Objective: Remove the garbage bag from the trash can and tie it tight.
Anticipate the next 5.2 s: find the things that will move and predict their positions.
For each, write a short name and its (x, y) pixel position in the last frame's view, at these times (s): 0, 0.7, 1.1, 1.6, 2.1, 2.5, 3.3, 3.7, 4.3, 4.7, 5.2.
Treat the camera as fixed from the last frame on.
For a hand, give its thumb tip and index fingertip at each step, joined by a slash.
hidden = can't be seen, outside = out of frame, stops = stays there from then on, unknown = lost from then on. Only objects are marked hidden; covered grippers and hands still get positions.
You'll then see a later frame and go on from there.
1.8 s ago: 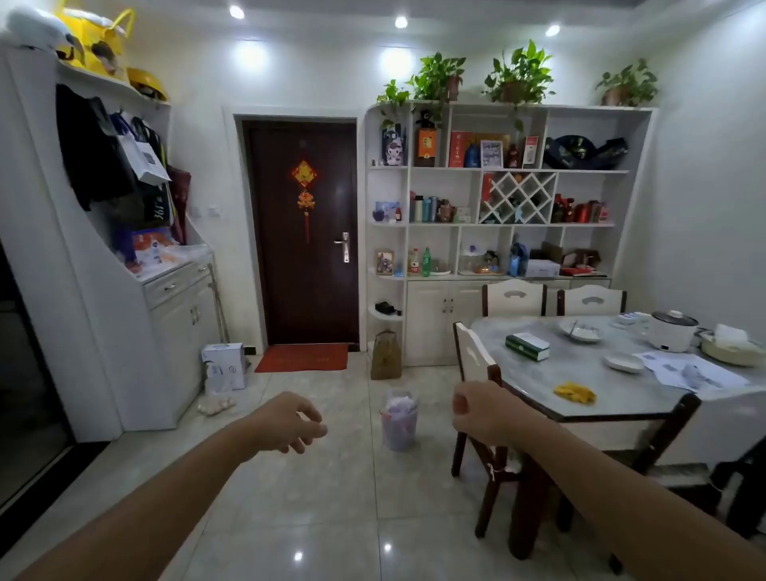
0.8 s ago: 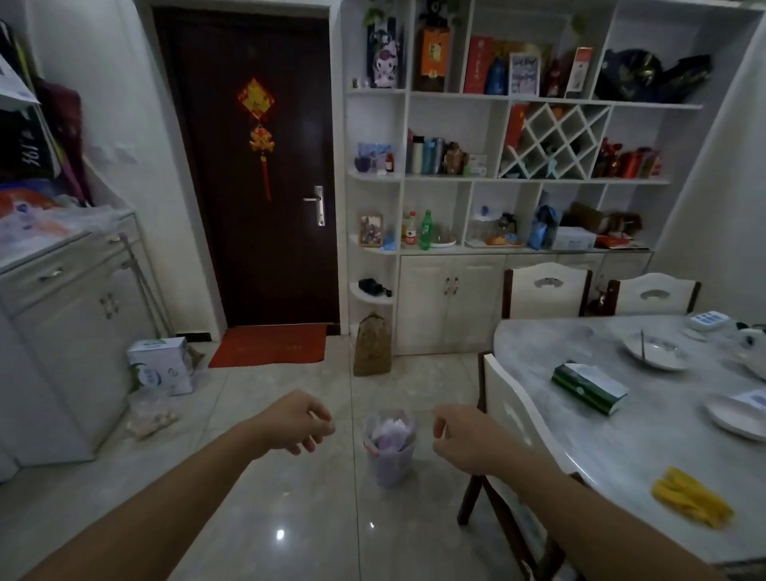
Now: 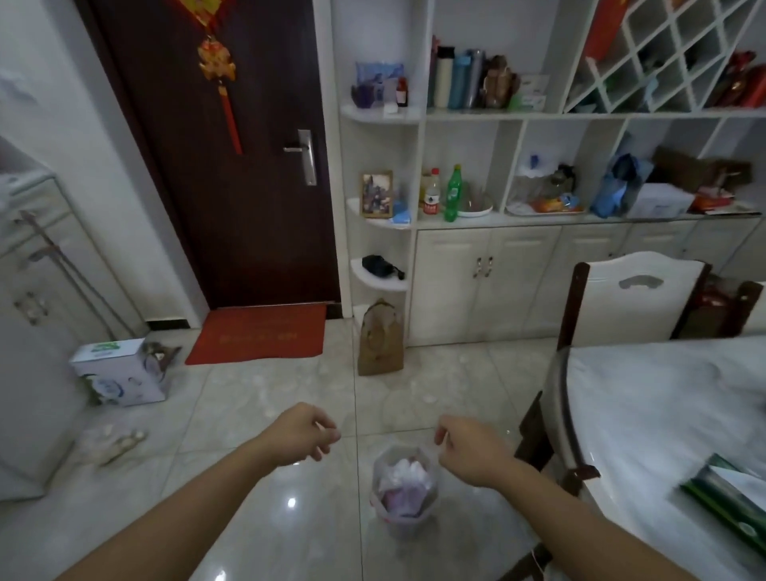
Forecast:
clear garbage bag filled with trash: (403, 486) (403, 486) (403, 486) (407, 491) (406, 495) (402, 494) (406, 501) (407, 506) (405, 508) stops
left hand: (339, 430)/(337, 433) (367, 421)/(361, 426) (387, 465)/(377, 448) (395, 491)/(392, 467) (398, 464)/(406, 469) (389, 460)/(398, 466) (396, 460)/(404, 462) (396, 460)/(403, 462) (401, 464)/(414, 473) (410, 484)/(418, 480) (409, 478)/(416, 478)
right hand: (439, 452)/(436, 442) (417, 424)/(413, 423) (428, 458)/(422, 458) (429, 466)/(432, 456) (425, 478)/(422, 480) (423, 458)/(415, 459) (425, 469)/(418, 470) (424, 470)/(418, 476) (421, 465)/(412, 469) (417, 461)/(406, 472) (408, 477)/(408, 474)

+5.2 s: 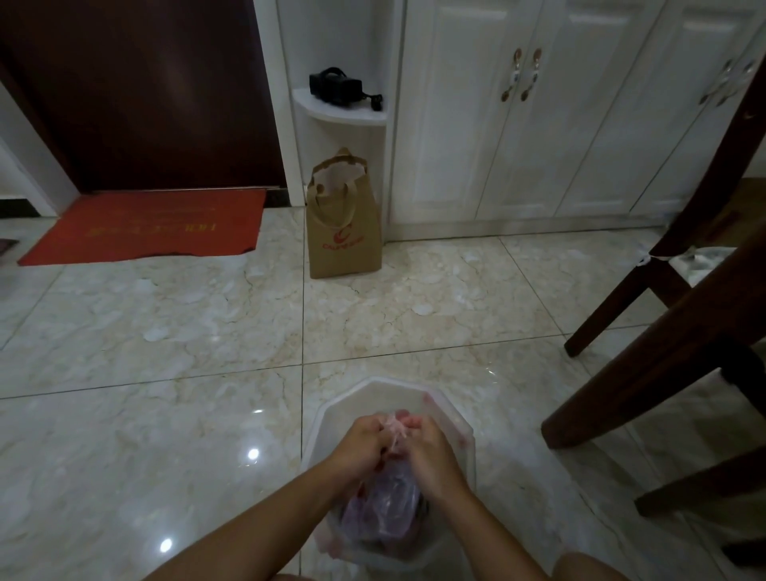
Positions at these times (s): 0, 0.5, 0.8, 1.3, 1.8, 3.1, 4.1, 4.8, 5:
left hand: (398, 437)/(414, 436) (401, 441)/(397, 434) (397, 432)/(408, 437) (398, 421)/(412, 442) (391, 420)/(406, 434) (389, 414)/(409, 416) (385, 436)/(403, 430) (376, 433)/(381, 408) (369, 435)/(371, 413)
right hand: (395, 433)/(395, 428) (401, 443)/(394, 436) (394, 441)/(390, 423) (387, 425)/(378, 434) (394, 437)/(384, 436) (401, 424)/(398, 431) (392, 438)/(389, 427) (394, 440)/(388, 434) (402, 454)/(397, 451)

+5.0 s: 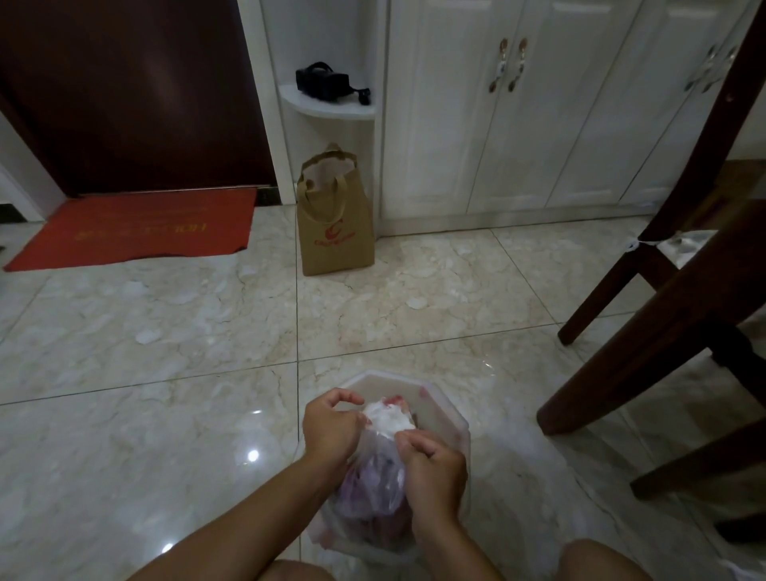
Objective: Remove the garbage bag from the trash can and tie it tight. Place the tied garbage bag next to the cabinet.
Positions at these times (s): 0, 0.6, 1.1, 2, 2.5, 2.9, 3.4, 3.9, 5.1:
clear garbage bag filled with trash: (375, 477) (381, 468) (382, 469) (381, 459) (382, 460) (388, 453) (387, 443) (348, 308) outside
left hand: (363, 426)/(365, 405) (377, 410)/(366, 399) (363, 419)/(365, 406) (349, 400)/(350, 391) (382, 380)/(380, 371) (382, 368)/(379, 353) (357, 256)/(355, 235) unknown
right hand: (397, 444)/(391, 440) (411, 434)/(405, 432) (421, 409)/(412, 419) (418, 404)/(410, 414) (395, 387)/(395, 393) (395, 363)/(398, 370) (368, 257)/(349, 230) unknown

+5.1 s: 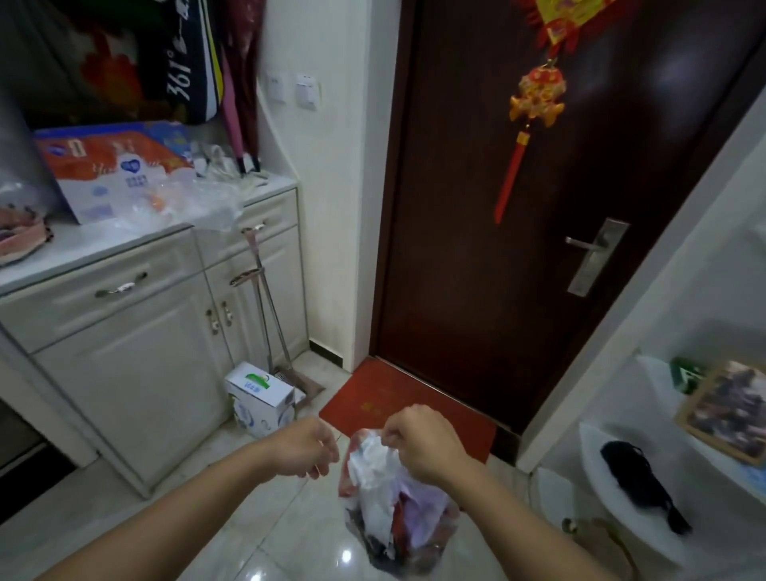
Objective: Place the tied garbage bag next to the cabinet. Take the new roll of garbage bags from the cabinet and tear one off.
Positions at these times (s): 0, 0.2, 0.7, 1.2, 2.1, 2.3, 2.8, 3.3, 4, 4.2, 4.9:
clear garbage bag filled with trash: (397, 503) (390, 445) (368, 373) (342, 358) (313, 361) (313, 362) (313, 362) (313, 362) hidden hidden hidden
left hand: (326, 456)/(336, 463) (337, 390)/(342, 395) (329, 286)/(322, 294) (305, 281)/(301, 280) (306, 306)/(303, 312) (305, 295)/(301, 300) (268, 262)/(259, 272) (154, 329)/(141, 346) outside outside unknown
right hand: (394, 434)/(383, 440) (395, 371)/(384, 379) (371, 281)/(370, 285) (341, 287)/(341, 288) (315, 300)/(316, 307) (311, 289)/(316, 296) (281, 235)/(288, 234) (186, 285)/(191, 288) outside outside unknown

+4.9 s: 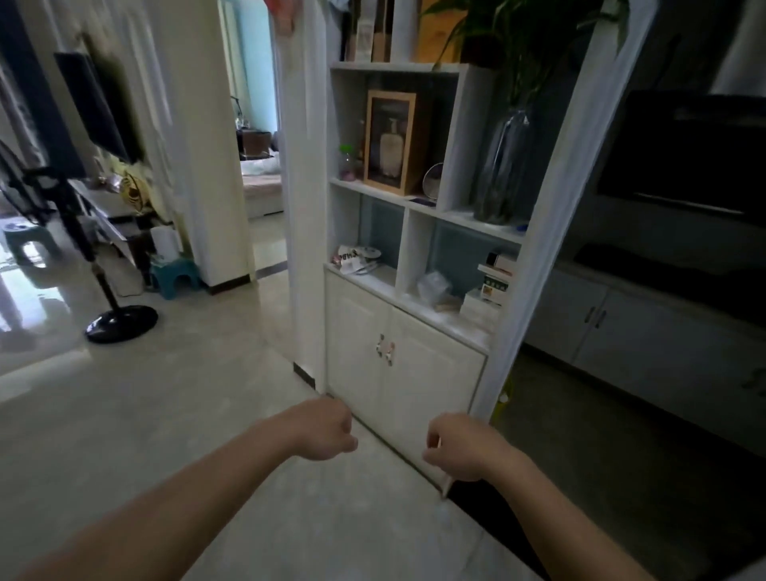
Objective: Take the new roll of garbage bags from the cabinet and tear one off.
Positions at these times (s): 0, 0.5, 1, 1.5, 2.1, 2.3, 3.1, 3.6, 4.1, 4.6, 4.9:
roll of clear pinkish garbage bags: (448, 307) (448, 307) (448, 307) (450, 302) (452, 297) (451, 293) (412, 299) (401, 291) (406, 302) (410, 315) (414, 317)
left hand: (359, 440)/(342, 438) (395, 330)/(391, 331) (443, 300)/(444, 299) (459, 296)/(456, 304) (441, 298)/(461, 284) (445, 294)/(459, 283) (420, 282)/(418, 284) (403, 265)/(397, 261) (388, 257)/(383, 255) (374, 252)/(370, 250) (369, 245)/(365, 242)
right hand: (424, 450)/(434, 453) (426, 333)/(436, 341) (446, 300)/(451, 306) (446, 292)/(452, 302) (437, 296)/(445, 303) (441, 285)/(452, 292) (421, 285)/(416, 283) (402, 273)/(405, 275) (404, 279)/(402, 282) (404, 286)/(405, 295) (408, 290)/(408, 297)

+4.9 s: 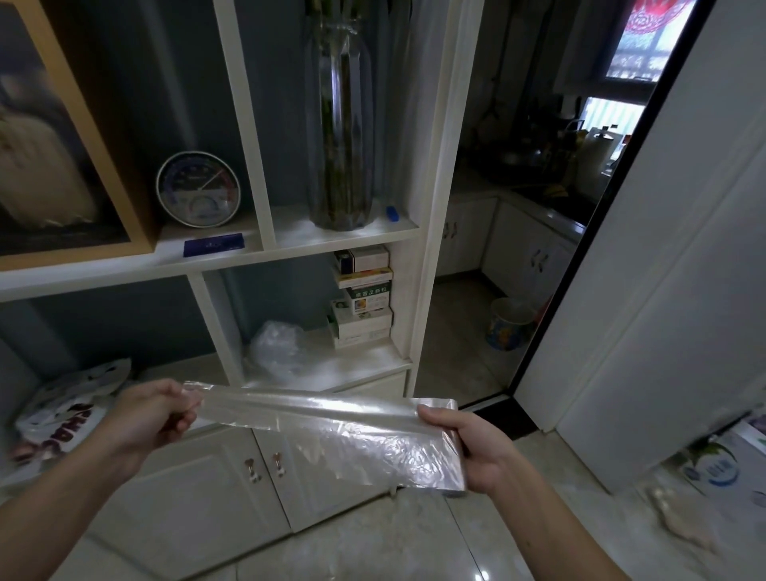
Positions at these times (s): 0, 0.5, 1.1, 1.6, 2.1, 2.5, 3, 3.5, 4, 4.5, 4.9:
roll of clear pinkish garbage bags: (449, 446) (447, 446) (460, 437) (451, 434) (417, 450) (426, 443) (434, 434) (442, 434) (440, 448) (429, 470) (422, 440)
left hand: (199, 399)/(193, 405) (128, 417)/(127, 421) (76, 457)/(76, 473) (290, 405)/(283, 413) (383, 425)/(364, 429) (346, 417)/(334, 422) (325, 415)/(329, 418) (330, 432)/(312, 452) (332, 442)/(299, 469) (314, 460)/(277, 480) (357, 487)/(345, 507)
right hand: (413, 422)/(400, 426) (412, 421)/(403, 427) (424, 413)/(413, 423) (419, 407)/(408, 414) (383, 418)/(372, 433) (390, 419)/(378, 432) (409, 398)/(397, 420) (422, 382)/(409, 415) (414, 399)/(414, 431) (392, 421)/(401, 456) (386, 382)/(402, 423)

